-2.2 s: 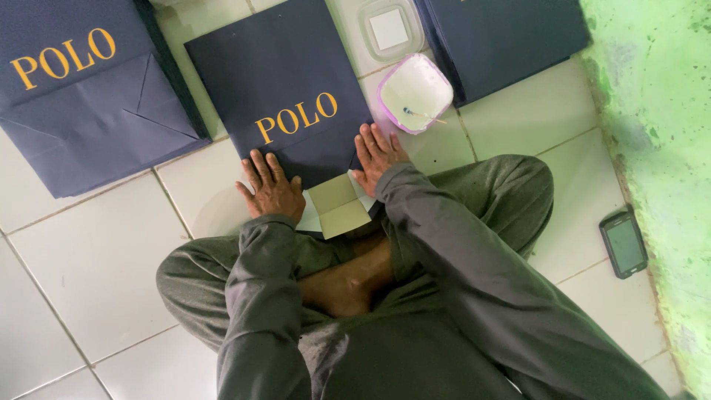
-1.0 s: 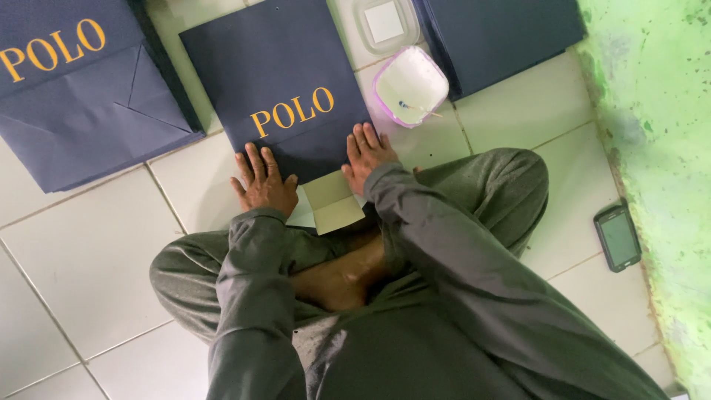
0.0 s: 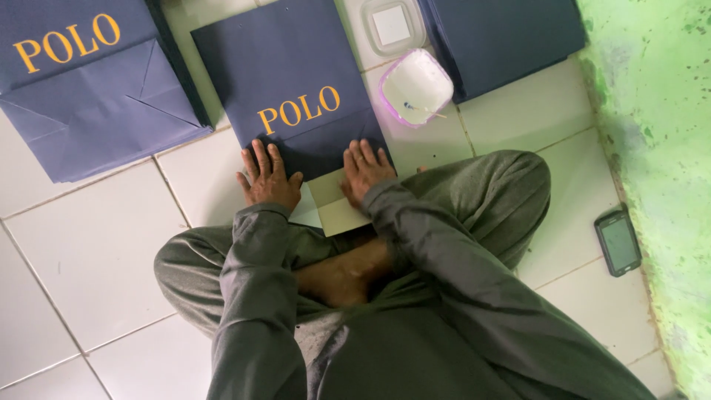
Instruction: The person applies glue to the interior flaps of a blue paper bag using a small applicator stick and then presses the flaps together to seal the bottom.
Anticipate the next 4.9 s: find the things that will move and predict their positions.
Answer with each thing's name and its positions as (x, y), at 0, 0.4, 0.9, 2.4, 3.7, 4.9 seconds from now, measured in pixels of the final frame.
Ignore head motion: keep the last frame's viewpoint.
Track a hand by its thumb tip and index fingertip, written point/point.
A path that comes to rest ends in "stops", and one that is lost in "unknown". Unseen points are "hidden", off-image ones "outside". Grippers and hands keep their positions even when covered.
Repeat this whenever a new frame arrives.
navy POLO paper bag with open bottom flaps: (294, 102) (295, 102) (297, 104) (302, 109) (292, 107) (293, 82)
left hand: (300, 175)/(271, 147) (303, 180)/(273, 148) (301, 181)/(281, 147) (299, 179)/(263, 148) (270, 179)/(255, 150) (261, 148)/(241, 132)
right hand: (343, 184)/(346, 152) (340, 145)/(356, 114) (299, 177)/(273, 145) (343, 181)/(344, 167) (295, 179)/(311, 170) (347, 130)/(361, 123)

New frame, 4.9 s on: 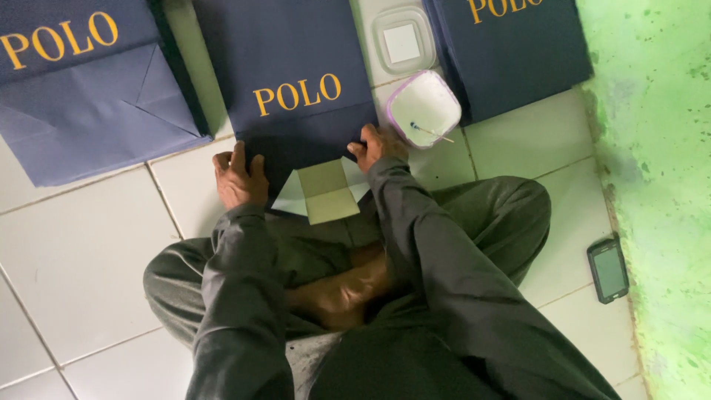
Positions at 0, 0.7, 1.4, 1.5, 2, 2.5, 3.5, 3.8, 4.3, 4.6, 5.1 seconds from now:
navy POLO paper bag with open bottom flaps: (298, 94) (297, 95) (305, 114) stops
small glue applicator stick: (431, 132) (436, 128) (429, 126) (430, 124) (437, 111) (429, 117) (436, 104) (419, 117) (437, 103) (435, 107) (415, 136)
left hand: (260, 159)/(241, 143) (280, 199)/(246, 206) (299, 213)/(276, 207) (298, 211)/(276, 206) (297, 207)/(279, 200) (298, 200)/(282, 195) (290, 203)/(277, 200) (289, 205)/(278, 202) (291, 209)/(290, 205) stops
right hand: (350, 146)/(364, 140) (453, 137)/(455, 124) (442, 135)/(440, 126) (444, 131)/(441, 126) (458, 118)/(456, 119) (443, 124)/(443, 123) (455, 115)/(456, 114) (428, 123)/(430, 121) (458, 113)/(454, 116) (455, 116)/(453, 117) (426, 144)/(427, 145)

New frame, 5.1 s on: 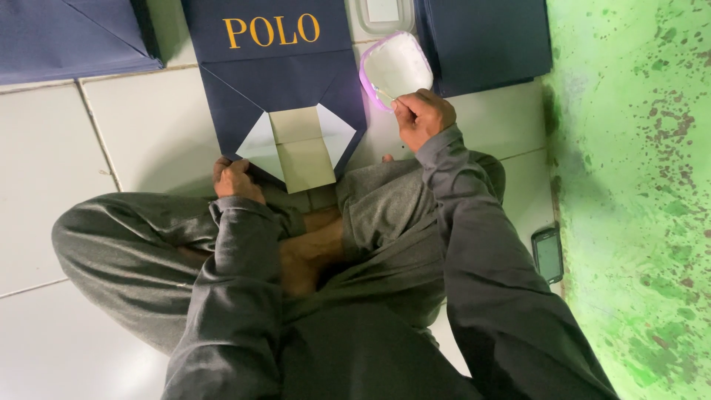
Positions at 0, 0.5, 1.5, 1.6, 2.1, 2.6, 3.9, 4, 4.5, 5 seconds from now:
navy POLO paper bag with open bottom flaps: (278, 64) (277, 64) (283, 88) (284, 91) (283, 97) (277, 99) (254, 82) (255, 81) (260, 80) (266, 79)
small glue applicator stick: (387, 98) (402, 80) (348, 153) (351, 165) (376, 170) (378, 171) (298, 149) (301, 148) (399, 94) (385, 96)
left hand: (252, 167)/(250, 162) (245, 166)/(245, 163) (247, 155)/(248, 149) (255, 162)/(261, 160) (285, 173)/(278, 169) (282, 168)/(274, 165) (209, 139)/(227, 125) (210, 140)/(228, 126) (208, 142)/(229, 125) (212, 144)/(236, 129)
right hand: (397, 102)/(398, 104) (426, 88)/(423, 89) (373, 156)/(373, 151) (376, 166)/(377, 160) (401, 187)/(400, 177) (410, 179)/(409, 173) (327, 139)/(330, 133) (329, 136)/(332, 130) (424, 95)/(430, 95) (391, 97)/(395, 95)

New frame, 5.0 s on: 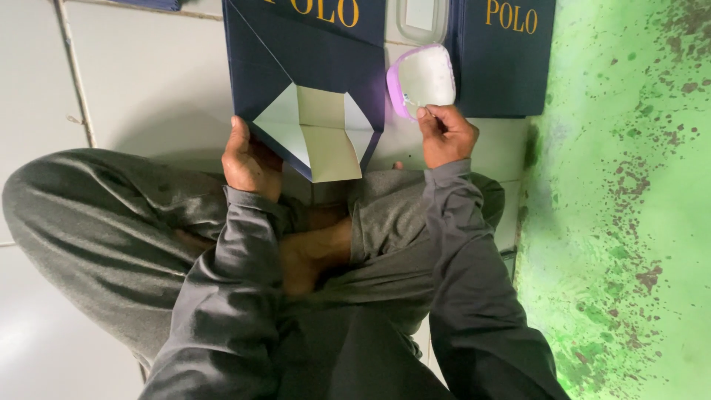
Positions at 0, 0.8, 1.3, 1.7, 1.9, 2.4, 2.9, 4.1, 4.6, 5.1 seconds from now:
small glue applicator stick: (418, 107) (418, 117) (367, 142) (296, 128) (287, 122) (272, 115) (278, 120) (259, 118) (269, 124) (275, 126)
right hand: (423, 109)/(428, 108) (422, 121)/(428, 119) (398, 145)/(402, 141) (315, 135)/(323, 126) (307, 121)/(313, 113) (290, 111)/(295, 106) (298, 117)/(303, 112) (277, 115)/(279, 111) (286, 119)/(288, 116) (292, 121)/(294, 119)

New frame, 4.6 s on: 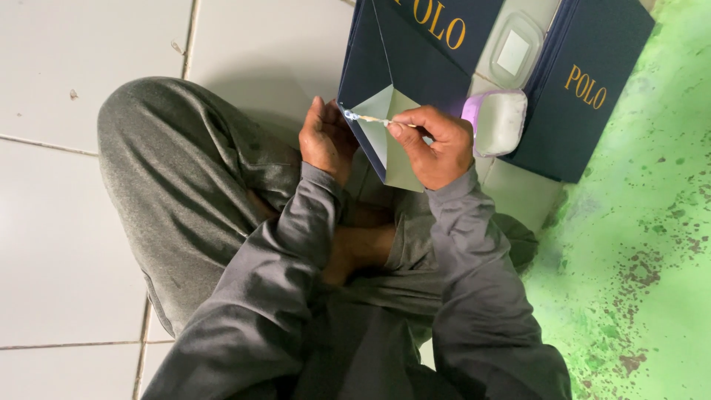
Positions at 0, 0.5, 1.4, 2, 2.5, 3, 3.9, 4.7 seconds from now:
small glue applicator stick: (374, 120) (379, 124) (388, 123) (378, 118) (379, 124) (377, 124) (391, 159) (382, 132)
right hand: (392, 121)/(396, 119) (396, 125)/(399, 123) (407, 124)/(411, 122) (397, 120)/(401, 117) (398, 126)/(399, 124) (394, 126)/(396, 123) (408, 160)/(405, 162) (398, 136)/(397, 137)

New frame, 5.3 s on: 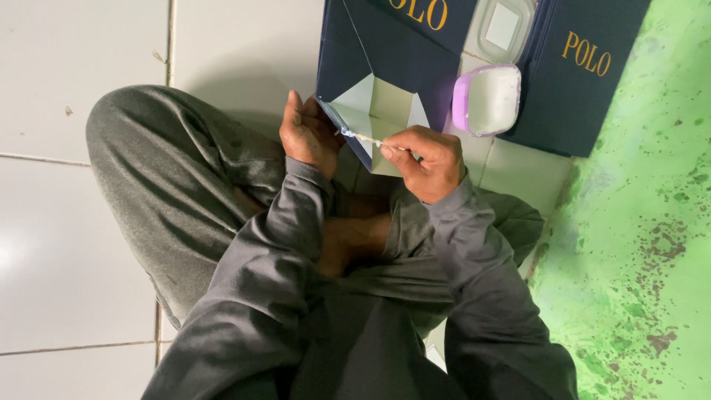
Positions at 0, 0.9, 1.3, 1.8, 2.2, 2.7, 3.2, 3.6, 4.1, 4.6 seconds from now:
small glue applicator stick: (370, 139) (384, 143) (384, 136) (376, 122) (386, 161) (388, 160) (390, 161) (383, 163) (386, 168) (388, 174)
right hand: (385, 143)/(382, 145) (403, 147)/(399, 149) (400, 139)/(399, 139) (392, 122)/(391, 122) (404, 162)/(401, 164) (405, 164)/(404, 163) (408, 162)/(408, 162) (402, 165)/(398, 167) (405, 172)/(402, 176) (408, 180)/(404, 180)

